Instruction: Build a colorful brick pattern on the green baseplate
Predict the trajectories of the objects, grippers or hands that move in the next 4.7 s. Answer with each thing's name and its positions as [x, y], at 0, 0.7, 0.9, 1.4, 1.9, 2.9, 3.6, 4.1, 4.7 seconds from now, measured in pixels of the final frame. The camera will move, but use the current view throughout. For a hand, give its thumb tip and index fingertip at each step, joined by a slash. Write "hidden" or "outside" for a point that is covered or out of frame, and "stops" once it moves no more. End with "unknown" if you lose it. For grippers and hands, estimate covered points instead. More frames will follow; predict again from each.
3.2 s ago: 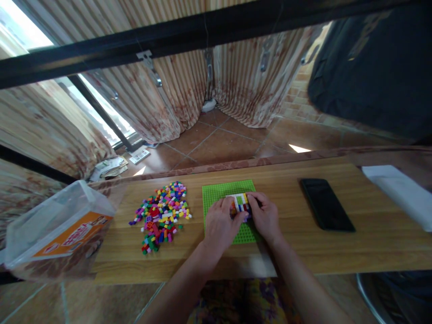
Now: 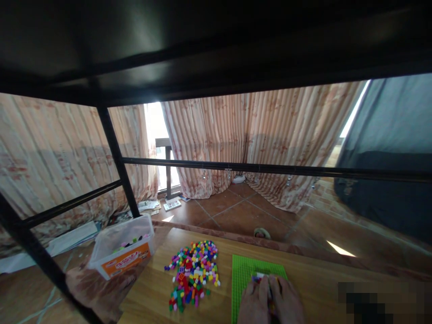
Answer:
short red brick: hidden hidden hidden hidden hidden [183, 276] [183, 276] [190, 266] [233, 287]
left hand: [265, 311]/[267, 278] [265, 315]/[270, 293] outside/[273, 302] outside/[274, 304] [236, 318]/[240, 298] [185, 308]/[184, 291] [189, 293]/[192, 281] [188, 268]/[193, 259] [233, 290]/[235, 287]

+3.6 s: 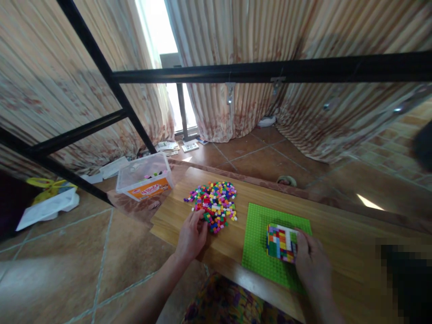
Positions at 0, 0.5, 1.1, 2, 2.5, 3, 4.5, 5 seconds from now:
short red brick: [199, 207] [205, 200] [249, 224] [285, 230] hidden hidden [282, 233] [282, 233]
left hand: [205, 221]/[208, 213] [204, 202]/[208, 196] [249, 227]/[251, 225] [286, 238]/[292, 237] [282, 238]/[293, 237] [280, 234]/[288, 223] unknown

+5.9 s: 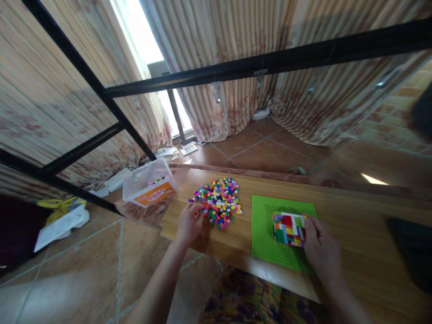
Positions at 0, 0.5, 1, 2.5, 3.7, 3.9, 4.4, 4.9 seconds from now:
dark green brick: hidden hidden hidden hidden [242, 226] [247, 226] [252, 230] [243, 243]
left hand: [202, 212]/[206, 210] [209, 207]/[214, 208] [218, 211]/[220, 211] [207, 222]/[209, 214] [243, 234]/[244, 220] [247, 235]/[248, 225] [256, 237]/[254, 229] [249, 249]/[245, 241]
right hand: [308, 221]/[301, 218] [308, 221]/[300, 217] [314, 220]/[300, 215] [323, 222]/[314, 219] [243, 226]/[243, 227] [249, 228]/[247, 231] [261, 229]/[256, 232] [249, 236]/[247, 244]

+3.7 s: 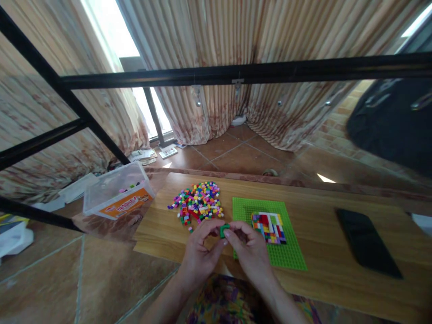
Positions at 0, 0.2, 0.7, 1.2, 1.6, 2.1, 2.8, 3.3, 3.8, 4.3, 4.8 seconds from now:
dark green brick: [224, 231] [229, 231] [234, 234] [226, 248] [209, 239] [206, 236] [269, 240] [284, 230] [278, 226] stops
left hand: [225, 240]/[226, 225] [229, 240]/[230, 229] [238, 241]/[236, 233] [231, 255]/[227, 246] [211, 240]/[209, 229] [207, 237]/[206, 229] [240, 248]/[237, 235] [245, 248]/[241, 240] stops
right hand: [225, 231]/[225, 232] [231, 233]/[229, 236] [242, 233]/[238, 235] [231, 240]/[229, 249] [222, 219]/[221, 216] [222, 215]/[217, 211] [270, 246]/[268, 232] [282, 235]/[282, 226] [273, 227]/[281, 226] [277, 219]/[281, 225] [276, 219]/[279, 222]

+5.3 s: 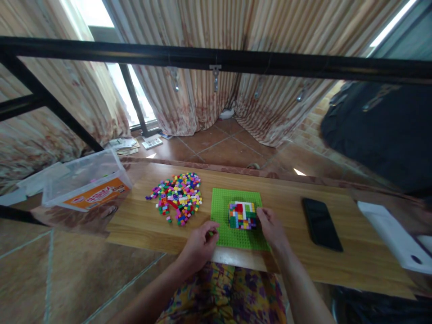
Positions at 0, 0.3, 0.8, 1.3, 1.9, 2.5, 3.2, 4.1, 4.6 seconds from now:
long thin red brick: [171, 203] [171, 203] [171, 203] [171, 203] [171, 203] [193, 215] [224, 232] [242, 220] [246, 222]
left hand: [218, 235]/[221, 228] [248, 231]/[252, 213] [251, 232]/[251, 213] [252, 233]/[250, 214] [199, 219]/[206, 213] [171, 208]/[176, 208] [222, 233]/[224, 237] [233, 227]/[238, 218] [239, 224]/[242, 220]
right hand: [258, 208]/[255, 213] [253, 209]/[254, 212] [253, 210]/[251, 213] [253, 211]/[252, 213] [258, 211]/[256, 215] [258, 213]/[258, 214] [253, 234]/[249, 227] [245, 227]/[247, 226] [256, 228]/[253, 223]

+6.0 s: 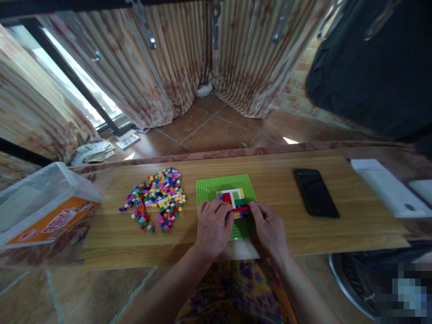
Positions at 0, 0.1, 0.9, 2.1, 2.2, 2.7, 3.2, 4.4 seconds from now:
white brick: [163, 202] [163, 202] [163, 202] [158, 203] [160, 201] [208, 203] hidden [198, 234]
small yellow brick: hidden hidden hidden hidden hidden [205, 207] hidden [202, 237]
left hand: [232, 212]/[233, 212] [232, 212]/[233, 213] [232, 215]/[233, 213] [156, 208]/[159, 203] [157, 206]/[160, 204] [183, 215]/[187, 209] [209, 206]/[213, 202] [201, 233]/[201, 232]
right hand: [252, 203]/[244, 208] [249, 203]/[244, 208] [246, 205]/[243, 208] [246, 205]/[245, 206] [250, 205]/[248, 205] [214, 231]/[210, 223] [224, 240]/[218, 234] [200, 240]/[201, 243]

